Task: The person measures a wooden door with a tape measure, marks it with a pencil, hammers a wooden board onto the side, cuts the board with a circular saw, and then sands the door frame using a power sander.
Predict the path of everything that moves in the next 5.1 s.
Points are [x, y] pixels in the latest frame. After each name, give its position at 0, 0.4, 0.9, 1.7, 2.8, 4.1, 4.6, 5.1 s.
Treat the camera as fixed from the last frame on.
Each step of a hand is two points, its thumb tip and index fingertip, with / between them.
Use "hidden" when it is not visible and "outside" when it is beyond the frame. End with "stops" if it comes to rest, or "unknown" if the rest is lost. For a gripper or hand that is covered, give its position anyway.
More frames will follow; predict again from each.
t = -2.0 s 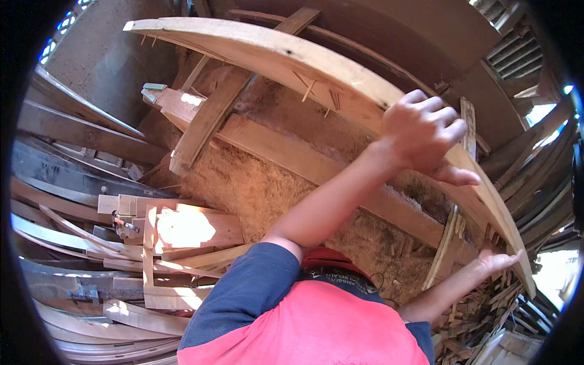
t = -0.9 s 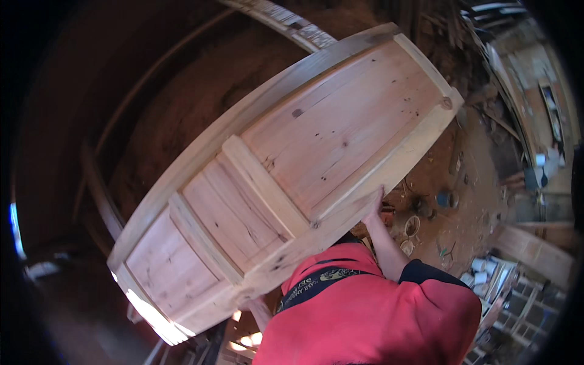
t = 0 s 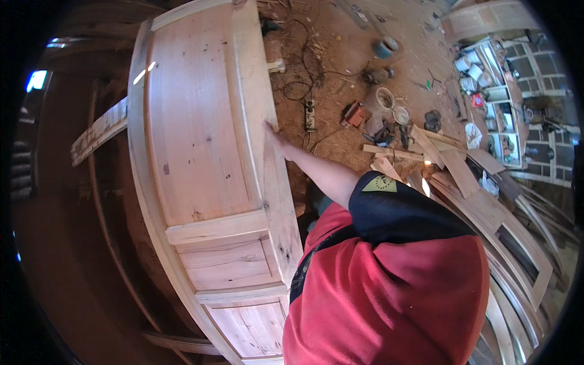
wooden panel door: [217, 196] [225, 238] stops
left hand: [233, 275]/[242, 269] [225, 249]/[234, 250] [251, 145]/[230, 140] [275, 166]/[240, 167] [285, 152]/[254, 144] [290, 249]/[286, 236] [274, 246]/[282, 228] [302, 231]/[298, 224]
right hand: [264, 119]/[274, 127] [269, 119]/[272, 128] [353, 163]/[353, 166] [379, 137]/[379, 141] [401, 116]/[401, 115] [282, 117]/[288, 113] [263, 105]/[268, 97] [234, 126]/[234, 116]

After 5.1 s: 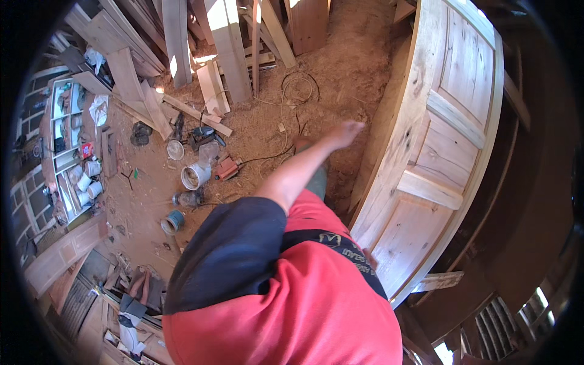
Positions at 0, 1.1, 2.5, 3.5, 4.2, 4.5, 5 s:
black tape measure with yellow blade: hidden hidden [266, 88] [347, 253] [347, 253] [375, 229] [383, 227]
left hand: [363, 125]/[358, 126] [267, 77]/[260, 74] [271, 84]/[270, 87] [358, 178]/[354, 175] [404, 117]/[403, 111] [415, 126]/[415, 114] [416, 131]/[415, 119]
right hand: [365, 249]/[359, 252] [409, 172]/[427, 183] [382, 144]/[413, 145] [339, 254]/[352, 248] [341, 252]/[350, 247] [368, 230]/[376, 224] [379, 227]/[385, 222]

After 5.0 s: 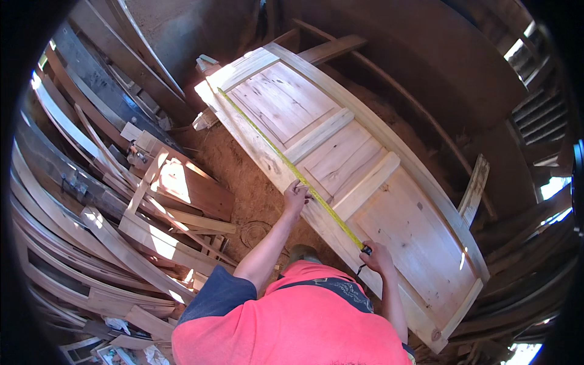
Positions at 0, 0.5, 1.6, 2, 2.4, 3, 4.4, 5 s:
black tape measure with yellow blade: [367, 250] [373, 263] [440, 345] [440, 345] [441, 346] [445, 343] [459, 293] [463, 282]
left hand: [306, 186]/[301, 179] [305, 208]/[302, 203] [368, 303]/[380, 282] unknown
right hand: [363, 254]/[366, 245] [369, 271]/[373, 276] [439, 344]/[442, 342] [439, 345]/[442, 344] [440, 346]/[443, 344] [442, 344]/[443, 341] [460, 291]/[456, 292] [465, 282]/[461, 282]

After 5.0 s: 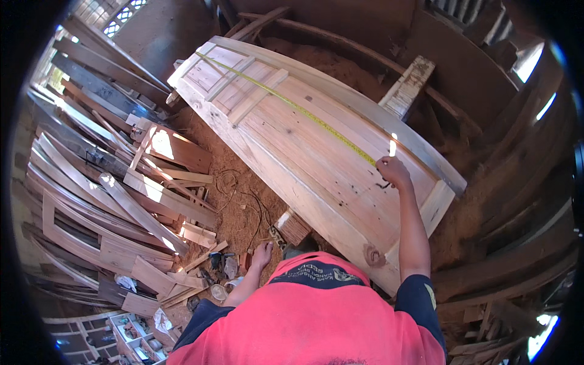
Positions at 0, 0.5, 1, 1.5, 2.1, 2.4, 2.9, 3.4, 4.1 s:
black tape measure with yellow blade: [381, 165] [445, 231] [447, 236] [446, 234] [446, 234] [446, 234] [446, 232] [446, 233] [449, 236]
left hand: [272, 242]/[271, 245] [273, 235]/[272, 239] [277, 224]/[274, 227] [286, 229]/[285, 231] [287, 230]/[286, 230] [285, 230]/[283, 230] [282, 229]/[282, 228] [284, 233]/[284, 232] [276, 243]/[273, 244]
right hand: [378, 163]/[380, 168] [442, 227]/[442, 226] [446, 234]/[448, 232] [445, 232]/[448, 229] [445, 232]/[448, 229] [445, 232]/[447, 230] [446, 231]/[448, 229] [444, 230]/[447, 227] [447, 231]/[451, 229]

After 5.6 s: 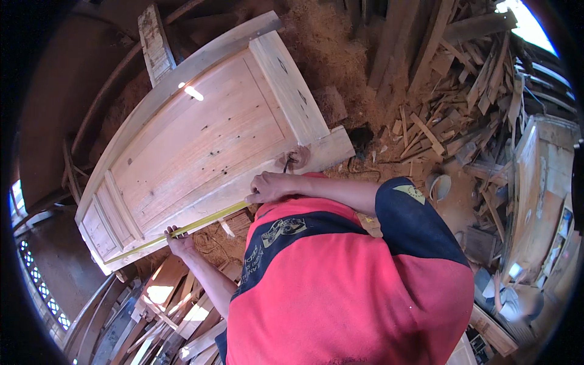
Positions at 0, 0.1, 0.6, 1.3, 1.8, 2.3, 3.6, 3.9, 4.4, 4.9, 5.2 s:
black tape measure with yellow blade: [257, 193] [257, 196] [259, 196] [249, 178] [227, 211] [197, 234] [118, 234] stops
plywood board with wooden crosspiece: [206, 305] [206, 305] [206, 305] [206, 305] [206, 305] [206, 305] [206, 305] [206, 305] [206, 305] [208, 309] [190, 302]
left hand: [165, 232]/[166, 227] [169, 235]/[170, 230] [195, 223]/[198, 215] outside outside outside outside outside [171, 322]/[172, 320] [185, 329]/[184, 320] [191, 327]/[184, 323]
right hand: [249, 201]/[259, 190] [249, 203]/[257, 191] [250, 203]/[255, 189] [242, 171]/[245, 166] [223, 191]/[228, 190] [191, 211]/[197, 210] [125, 226]/[115, 221] [125, 227]/[117, 219] [160, 253]/[153, 247] [170, 265]/[165, 258] [152, 273]/[149, 270]

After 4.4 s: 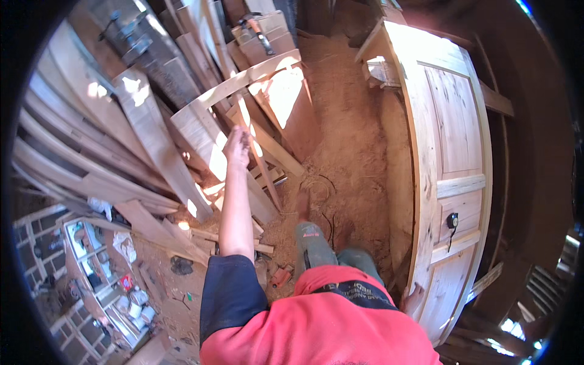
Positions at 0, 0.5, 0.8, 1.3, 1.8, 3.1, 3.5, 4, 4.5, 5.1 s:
plywood board with wooden crosspiece: [222, 164] [213, 163] [229, 131] [257, 207] [251, 222] [303, 70] [309, 125] [293, 299] [224, 289] [145, 160]
claw hammer with orange handle: [258, 33] [258, 33] [258, 33] [258, 33] [255, 25] [439, 232] [451, 285] [443, 293] [421, 287] [426, 361]
left hand: [231, 127]/[234, 129] [187, 119]/[203, 112] [198, 149]/[205, 127] [218, 200]/[222, 193] [201, 205]/[204, 194] [298, 167]/[320, 131] [381, 205]/[397, 205] [409, 342]/[414, 337] [360, 338]/[369, 333] [349, 282]/[359, 285]
right hand: [410, 286]/[419, 281] [398, 299]/[405, 295] [399, 251]/[402, 247] [294, 32]/[294, 28] [254, 45]/[260, 45] [391, 242]/[400, 235] [424, 290]/[421, 288] [421, 308]/[418, 300] [405, 303]/[403, 293] [389, 354]/[392, 331]

